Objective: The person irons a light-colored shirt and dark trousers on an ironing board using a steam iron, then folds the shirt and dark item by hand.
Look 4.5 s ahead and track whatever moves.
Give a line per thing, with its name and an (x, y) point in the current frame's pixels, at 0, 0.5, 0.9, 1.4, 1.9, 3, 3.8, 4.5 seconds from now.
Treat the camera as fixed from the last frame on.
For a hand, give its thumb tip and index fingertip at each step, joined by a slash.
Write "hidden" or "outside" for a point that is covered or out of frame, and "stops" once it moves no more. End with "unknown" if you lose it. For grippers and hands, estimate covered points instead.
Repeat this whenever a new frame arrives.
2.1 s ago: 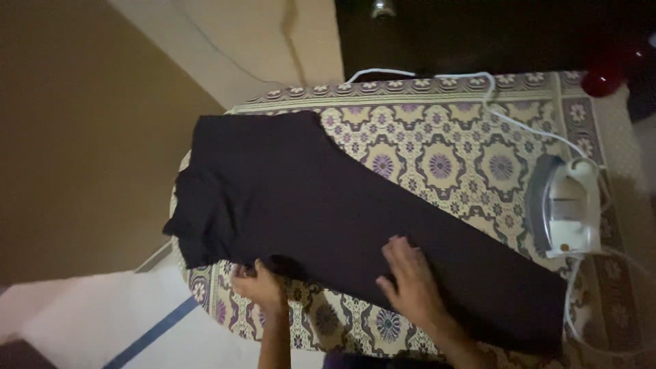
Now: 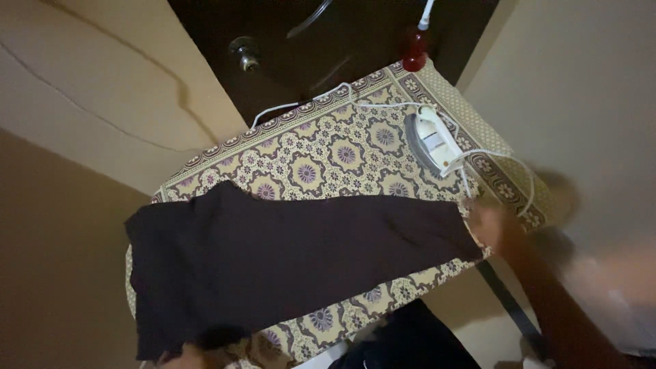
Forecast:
dark trousers: (277, 261) (294, 249) (294, 249) (294, 249) (294, 249) (299, 241) (334, 218) (288, 253)
white steam iron: (434, 142) (447, 150) (432, 129) (423, 91) (410, 94) stops
left hand: (186, 334)/(167, 343) (403, 261)/(387, 242) (413, 270)/(394, 246) (411, 274)/(395, 249) (410, 264)/(394, 239) (237, 176)/(240, 167) (74, 283)/(64, 282) (144, 170)/(141, 161)
right hand: (466, 217)/(471, 203) (440, 129)/(456, 126) (421, 122)/(427, 104) (418, 107)/(424, 79) (480, 168)/(480, 156) (483, 207)/(483, 205) (587, 79)/(604, 66) (497, 192)/(498, 182)

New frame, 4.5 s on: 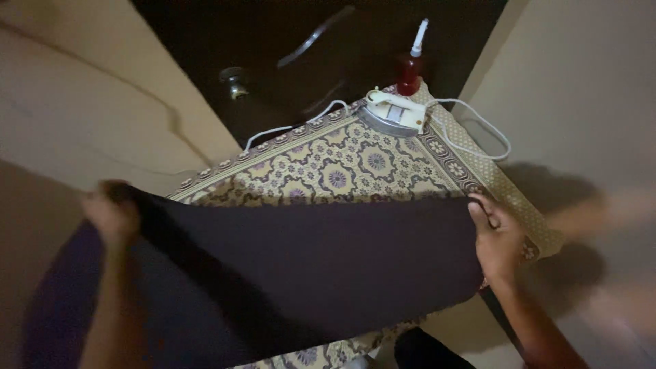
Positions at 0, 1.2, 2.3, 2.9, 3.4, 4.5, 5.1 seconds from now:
dark trousers: (266, 277) (305, 263) (324, 270) (308, 267) stops
left hand: (121, 196)/(118, 188) (226, 362)/outside outside (205, 336)/(174, 337) (168, 265)/(151, 251) (303, 281)/(277, 264) (365, 273)/(340, 253)
right hand: (471, 206)/(473, 196) (492, 230)/(502, 219) (491, 247)/(504, 234) (364, 260)/(360, 235) (303, 282)/(298, 256) (369, 202)/(379, 180) (396, 57)/(426, 37)

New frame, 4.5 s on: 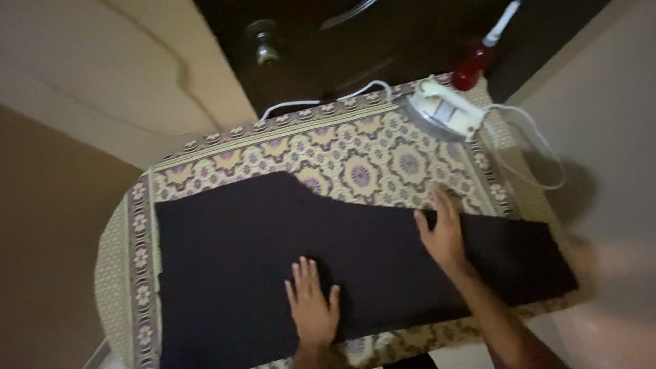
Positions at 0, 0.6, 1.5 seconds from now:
red spray bottle with white nozzle: (474, 66) (473, 63) (503, 226)
left hand: (331, 281)/(305, 259) (390, 278)/(367, 252) (395, 278)/(373, 255)
right hand: (417, 210)/(433, 188) (474, 42)/(516, 23) (589, 195)/(577, 192)

